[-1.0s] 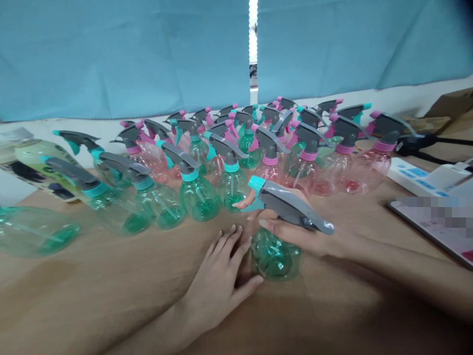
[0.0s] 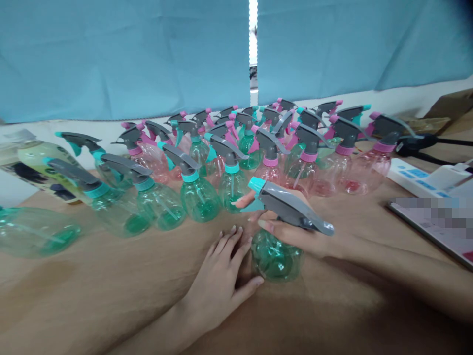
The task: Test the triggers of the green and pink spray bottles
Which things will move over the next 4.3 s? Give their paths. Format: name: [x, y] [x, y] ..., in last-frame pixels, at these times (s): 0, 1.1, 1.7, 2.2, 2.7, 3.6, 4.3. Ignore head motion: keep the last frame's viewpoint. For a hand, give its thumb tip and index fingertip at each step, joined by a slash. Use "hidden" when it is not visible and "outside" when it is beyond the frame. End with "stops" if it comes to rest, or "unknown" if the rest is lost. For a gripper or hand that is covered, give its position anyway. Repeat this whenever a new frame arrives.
green spray bottle with grey head: [277, 241] [279, 243] [280, 242] [277, 241] [247, 261] [196, 295] outside
left hand: [259, 278]/[253, 240] [260, 279]/[253, 240] [259, 279]/[252, 242] [259, 279]/[252, 239] [259, 281]/[253, 237] [225, 318]/[198, 257] outside/[13, 326]
right hand: [266, 227]/[249, 216] [273, 229]/[254, 222] [265, 225]/[273, 224] [261, 221]/[244, 209] unknown

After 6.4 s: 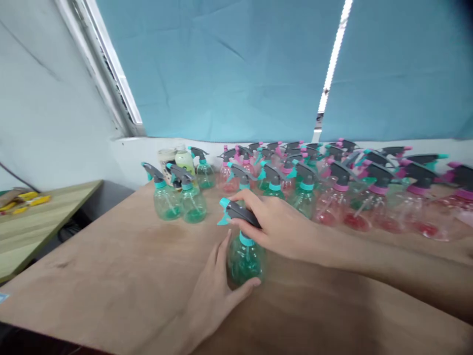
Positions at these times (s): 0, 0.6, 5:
green spray bottle with grey head: [246, 251] [334, 258] [352, 246]
left hand: [252, 278]/[232, 234] [356, 297]/[326, 236] [332, 280]/[321, 243]
right hand: [238, 219]/[232, 203] [350, 253]/[329, 213] [343, 214]/[340, 228]

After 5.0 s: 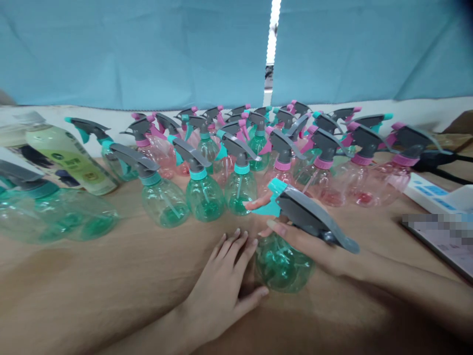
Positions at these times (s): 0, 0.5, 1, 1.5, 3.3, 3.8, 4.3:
right hand: [268, 224]/[266, 240] [267, 224]/[265, 224] [266, 224]/[263, 227] [268, 227]/[259, 237] [272, 224]/[270, 235] [272, 226]/[273, 228] unknown

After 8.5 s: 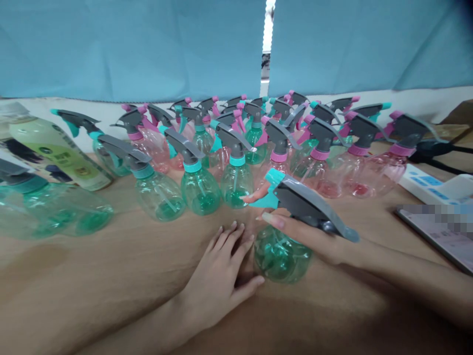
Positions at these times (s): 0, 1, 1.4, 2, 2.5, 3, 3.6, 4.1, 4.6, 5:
green spray bottle with grey head: [285, 241] [284, 241] [283, 241] [286, 243] [284, 248] [178, 274] [91, 243] [104, 211] [113, 202] [112, 194]
green spray bottle with grey head: [156, 188] [156, 188] [156, 188] [156, 188] [156, 188] [156, 188] [156, 188] [140, 198] [146, 197] [137, 225]
left hand: [261, 280]/[255, 240] [261, 279]/[255, 240] [261, 280]/[255, 239] [261, 278]/[254, 241] [264, 280]/[255, 235] [188, 302]/[167, 257] [78, 263]/[63, 236] [96, 222]/[82, 200] [107, 209]/[91, 191] [94, 247]/[71, 211]
right hand: [264, 221]/[253, 204] [262, 220]/[246, 196] [263, 221]/[246, 197] [265, 216]/[266, 217] [261, 227]/[250, 201] [106, 272]/[118, 230] [9, 310]/[7, 194] [105, 169]/[116, 140] [125, 167]/[121, 142] [105, 197]/[109, 166]

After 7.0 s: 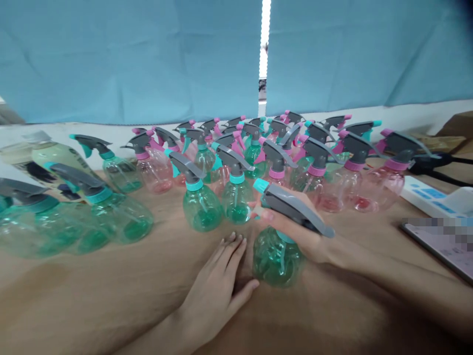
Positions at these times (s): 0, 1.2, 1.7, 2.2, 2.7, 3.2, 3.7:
right hand: [258, 213]/[265, 223] [259, 220]/[257, 210] [260, 219]/[254, 207] [261, 219]/[260, 215] [264, 214]/[269, 224] [261, 214]/[258, 209] [263, 216]/[258, 209]

